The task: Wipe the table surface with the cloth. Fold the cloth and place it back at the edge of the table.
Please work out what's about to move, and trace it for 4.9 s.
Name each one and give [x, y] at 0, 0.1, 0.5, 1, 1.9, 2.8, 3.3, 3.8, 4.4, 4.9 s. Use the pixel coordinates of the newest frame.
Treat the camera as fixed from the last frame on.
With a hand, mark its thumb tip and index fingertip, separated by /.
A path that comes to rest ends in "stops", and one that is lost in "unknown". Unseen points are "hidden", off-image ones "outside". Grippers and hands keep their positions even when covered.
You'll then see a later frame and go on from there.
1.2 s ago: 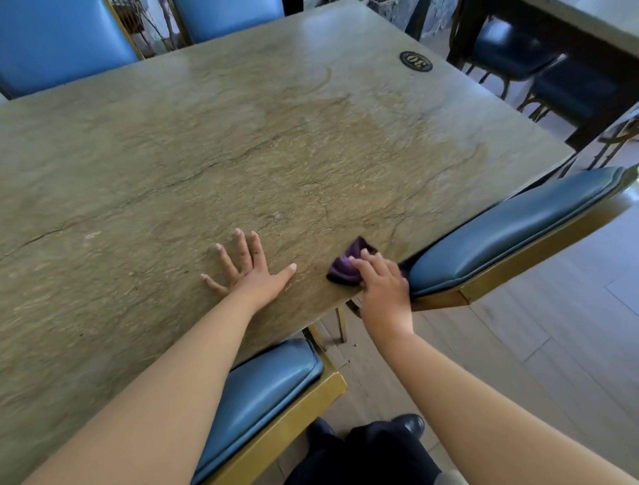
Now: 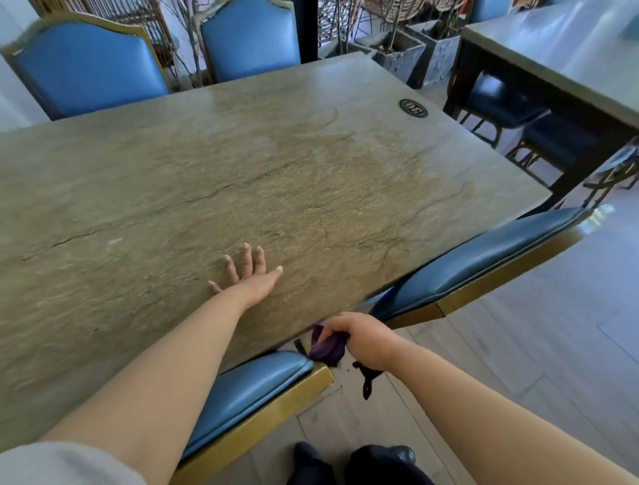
purple cloth: [337, 350] [343, 338] [380, 223] [445, 194] [430, 225] [361, 329] [380, 238] [474, 187] [543, 148] [513, 176]
left hand: [281, 266]/[262, 251] [281, 264]/[259, 251] [343, 208]/[360, 230] [377, 240]/[365, 238] [359, 243]/[337, 234] [320, 228]/[316, 236] [341, 213]/[360, 233] [474, 166]/[471, 164] [528, 138]/[531, 135] [492, 168]/[487, 160]
right hand: [349, 337]/[318, 339] [353, 327]/[323, 319] [386, 219]/[371, 193] [453, 185]/[430, 178] [435, 219]/[417, 208] [369, 317]/[345, 307] [388, 239]/[373, 216] [486, 179]/[477, 161] [542, 140]/[545, 139] [524, 167]/[521, 167]

